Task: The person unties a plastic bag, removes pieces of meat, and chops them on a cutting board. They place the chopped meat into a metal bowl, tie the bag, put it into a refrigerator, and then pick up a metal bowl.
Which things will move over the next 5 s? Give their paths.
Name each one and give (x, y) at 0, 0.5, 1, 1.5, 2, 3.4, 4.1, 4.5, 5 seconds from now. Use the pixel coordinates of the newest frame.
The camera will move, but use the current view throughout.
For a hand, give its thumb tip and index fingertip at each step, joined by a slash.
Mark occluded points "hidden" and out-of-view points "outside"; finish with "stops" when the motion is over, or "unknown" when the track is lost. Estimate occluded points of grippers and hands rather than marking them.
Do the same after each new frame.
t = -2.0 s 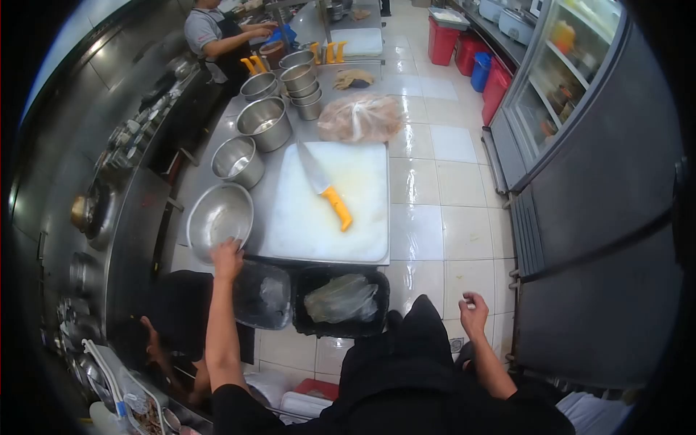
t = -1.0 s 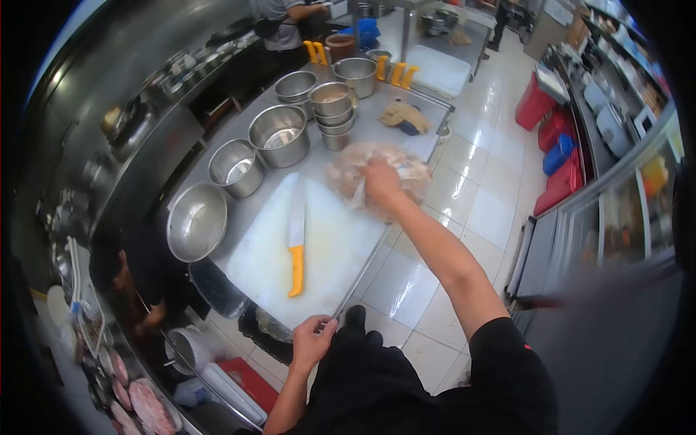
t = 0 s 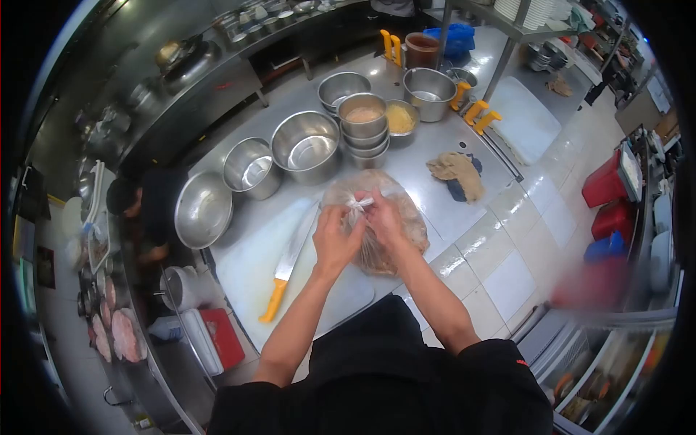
yellow-handled knife: (286, 264) (286, 264) (286, 264) (286, 264) (286, 264) (286, 264) (284, 301) (272, 316) (250, 324)
small handful of meat pieces: hidden hidden hidden hidden hidden hidden hidden (378, 205) (275, 284)
left hand: (360, 217)/(348, 206) (332, 186)/(335, 193) (356, 214)/(360, 201) (351, 210)/(351, 201) (297, 173)/(304, 180) (274, 214)/(274, 213) (287, 322)/(286, 331) (281, 339)/(279, 345) (253, 338)/(268, 350)
right hand: (378, 182)/(358, 192) (367, 202)/(366, 198) (388, 232)/(395, 224) (391, 240)/(393, 210) (384, 231)/(392, 220) (380, 223)/(369, 198) (363, 232)/(357, 203) (372, 203)/(370, 182) (285, 288)/(269, 283)

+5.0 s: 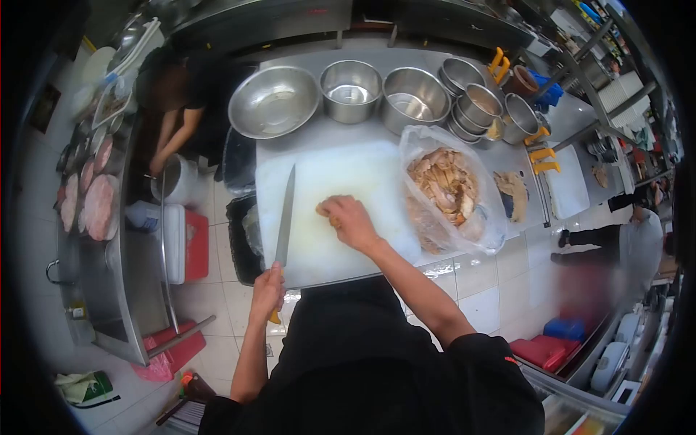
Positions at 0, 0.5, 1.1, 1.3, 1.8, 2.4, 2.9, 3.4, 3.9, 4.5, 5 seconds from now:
yellow-handled knife: (283, 241) (322, 228) (332, 224) (332, 230) (315, 205) (349, 231) (353, 221) (354, 220) (307, 229) (293, 253) (294, 263)
wide shallow metal bowl: (274, 101) (274, 101) (274, 101) (274, 101) (274, 101) (274, 101) (274, 101) (274, 101) (274, 101) (274, 102) (279, 116)
small handful of meat pieces: (328, 210) (332, 220) (333, 221) (330, 229) (361, 223) (343, 226) (337, 225) (340, 226) (320, 221) (327, 213) (324, 214)
left hand: (276, 259)/(283, 279) (307, 256)/(311, 271) (318, 244)/(315, 262) (318, 255)/(315, 272) (301, 226)/(306, 244) (337, 260)/(334, 277) (340, 248)/(338, 263) (344, 245)/(340, 264) (298, 258)/(290, 275) (280, 272)/(294, 297) (282, 280)/(296, 305)
right hand: (337, 218)/(326, 205) (370, 223)/(367, 209) (358, 218)/(361, 203) (335, 232)/(332, 222) (379, 222)/(365, 207) (359, 230)/(362, 213) (373, 220)/(376, 211) (358, 243)/(363, 214) (312, 237)/(321, 187) (287, 137)/(291, 119) (311, 210)/(319, 176)

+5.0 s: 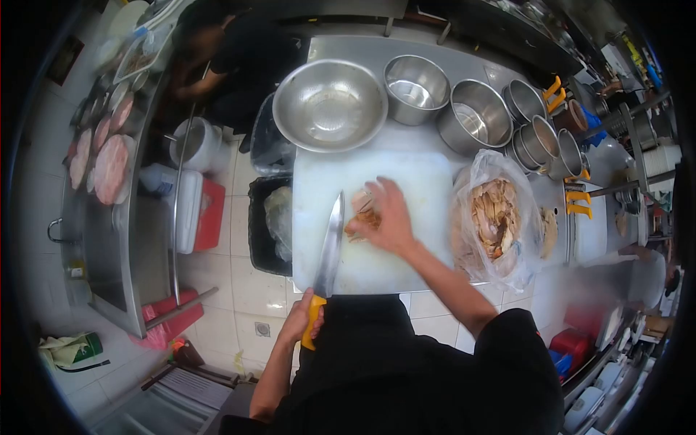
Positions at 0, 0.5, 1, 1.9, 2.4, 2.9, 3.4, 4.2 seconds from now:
yellow-handled knife: (326, 270) (343, 273) (322, 186) (348, 243) (369, 256) (325, 240) (328, 250) (351, 237)
small handful of meat pieces: (364, 221) (355, 208) (334, 101) (336, 117) stops
large handful of brown meat pieces: hidden hidden hidden hidden (518, 213) (390, 228) (393, 223) (365, 241)
left hand: (309, 284)/(319, 311) (330, 278)/(339, 307) (306, 201)/(321, 233) (337, 264)/(322, 274) (354, 278)/(343, 294) (317, 268)/(313, 284) (323, 277)/(321, 291) (342, 264)/(335, 277)
right hand: (355, 218)/(371, 183) (347, 210)/(355, 195) (340, 98)/(348, 89) (477, 187)/(487, 174) (520, 215)/(529, 199) (412, 227)/(408, 203) (394, 212)/(400, 197) (370, 253)/(378, 235)

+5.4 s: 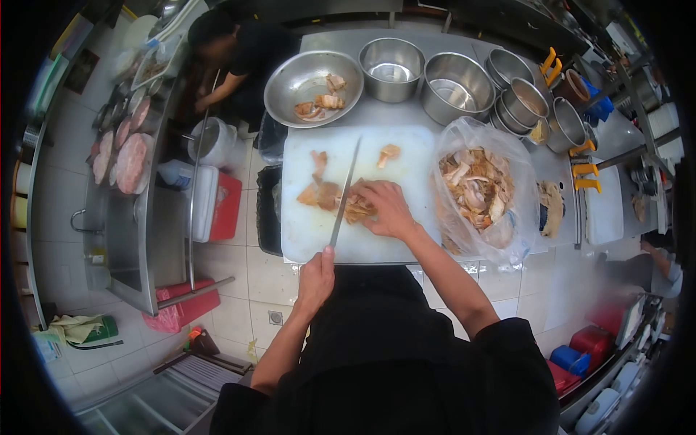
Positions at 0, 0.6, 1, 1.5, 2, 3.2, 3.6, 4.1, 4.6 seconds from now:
yellow-handled knife: (339, 215) (344, 215) (344, 210) (338, 220) (333, 210) (283, 162) (279, 211) (315, 253) (303, 207)
large handful of brown meat pieces: (344, 201) (345, 201) (352, 203) (351, 201) (353, 202) (306, 93) (317, 98) stops
left hand: (326, 245)/(328, 262) (336, 244)/(337, 261) (348, 243)/(346, 256) (336, 245)/(336, 265) (326, 227)/(318, 244) (271, 163)/(284, 193) (255, 225)/(265, 259) (290, 263)/(297, 293) (287, 219)/(297, 250)
right hand: (368, 214)/(361, 189) (391, 200)/(391, 191) (403, 203)/(408, 183) (398, 198)/(396, 180) (352, 179)/(355, 157) (295, 96)/(302, 78) (335, 104)/(339, 99) (336, 216)/(353, 191) (315, 130)/(313, 122)

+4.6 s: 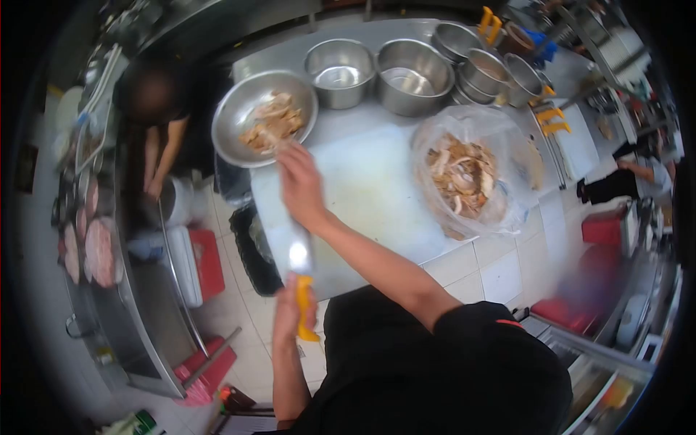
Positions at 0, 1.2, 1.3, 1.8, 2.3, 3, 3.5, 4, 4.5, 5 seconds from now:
yellow-handled knife: (299, 250) (316, 247) (314, 255) (323, 266) (350, 210) (351, 254) (334, 284) (277, 232) (286, 273) (296, 280)
pale and browned meat chunk: hidden (523, 182) (515, 193) (368, 222) (366, 225) (351, 216) (320, 226) (250, 127) (275, 120) hidden
small meat scrap: hidden hidden hidden hidden hidden (416, 221) (416, 221) (410, 219) (403, 217) (397, 212)
left hand: (287, 269)/(309, 295) (312, 273)/(328, 297) (311, 281)/(328, 304) (327, 293)/(338, 312) (357, 262)/(355, 276) (346, 281)/(347, 306) (323, 297)/(341, 320) (267, 250)/(296, 279) (277, 299)/(305, 322) (294, 304)/(318, 322)
right hand: (284, 165)/(280, 157) (483, 163)/(473, 149) (469, 183)/(455, 164) (376, 228)/(372, 208) (403, 224)/(395, 211) (372, 216)/(369, 188) (312, 230)/(319, 204) (244, 124)/(259, 102) (415, 233)/(401, 223) (413, 226)/(401, 216)

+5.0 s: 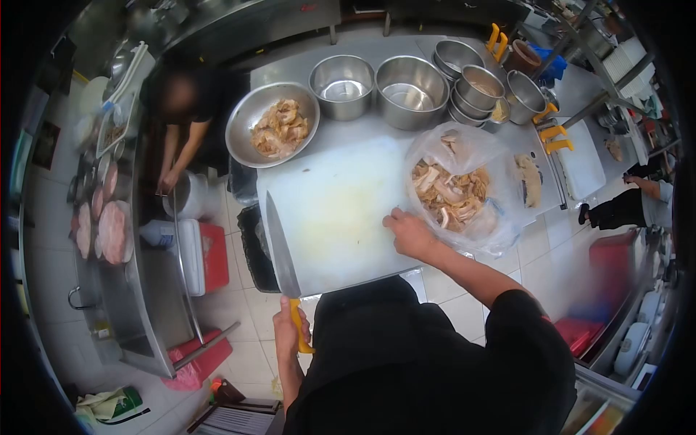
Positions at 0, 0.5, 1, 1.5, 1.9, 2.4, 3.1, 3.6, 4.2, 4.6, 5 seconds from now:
yellow-handled knife: (285, 272) (294, 271) (304, 267) (321, 259) (314, 255) (311, 259) (333, 244) (342, 242) (343, 227) (307, 287) (330, 276)
small meat scrap: (389, 220) (305, 142) hidden hidden hidden hidden hidden hidden hidden hidden hidden
pink meat chunk with brown skin: hidden hidden hidden hidden hidden (442, 152) (342, 232) (346, 242) (339, 240) (335, 237) (330, 224)
left hand: (280, 293)/(301, 313) (287, 289)/(309, 309) (296, 287)/(315, 310) (313, 276)/(329, 301) (308, 275)/(324, 298) (304, 281)/(322, 303) (330, 274)/(330, 290) (342, 270)/(339, 286) (339, 243)/(336, 261) (294, 302)/(316, 323) (315, 285)/(333, 309)
right hand: (402, 234)/(390, 223) (316, 155)/(308, 137) (443, 165)/(443, 154) (403, 153)/(406, 149) (420, 147)/(426, 140) (454, 140)/(459, 135) (362, 218)/(360, 203) (361, 244)/(365, 216) (351, 263)/(348, 217) (339, 238)/(349, 201) (320, 231)/(322, 211)

